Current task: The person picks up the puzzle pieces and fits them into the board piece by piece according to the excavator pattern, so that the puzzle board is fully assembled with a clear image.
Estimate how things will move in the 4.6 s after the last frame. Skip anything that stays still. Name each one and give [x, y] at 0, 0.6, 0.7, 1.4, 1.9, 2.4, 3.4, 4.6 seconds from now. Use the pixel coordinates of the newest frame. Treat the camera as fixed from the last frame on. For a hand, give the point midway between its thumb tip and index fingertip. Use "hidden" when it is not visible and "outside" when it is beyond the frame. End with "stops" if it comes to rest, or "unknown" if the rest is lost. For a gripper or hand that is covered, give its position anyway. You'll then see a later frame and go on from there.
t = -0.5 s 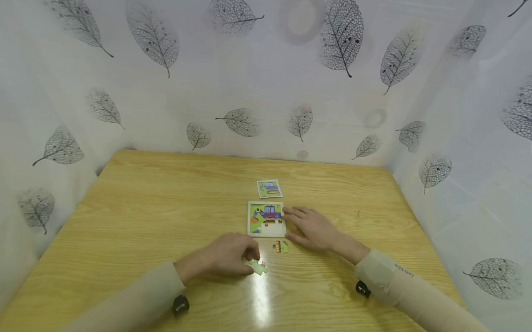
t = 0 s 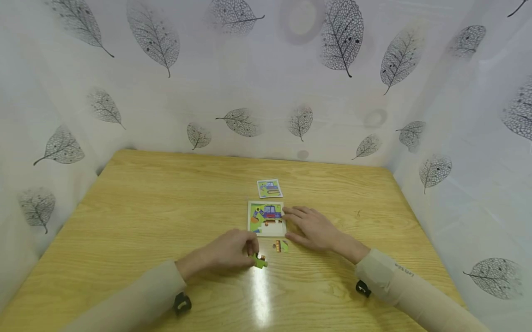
green puzzle piece with a small red track section: [260, 262] [268, 229] stops
green corner puzzle piece with an orange track section: [281, 245] [281, 245] [281, 245] [281, 245] [281, 245] [281, 247] [274, 257] [275, 257]
left hand: [254, 260] [262, 230] [263, 228] [264, 229] [265, 230] [276, 246] [273, 255] [272, 259]

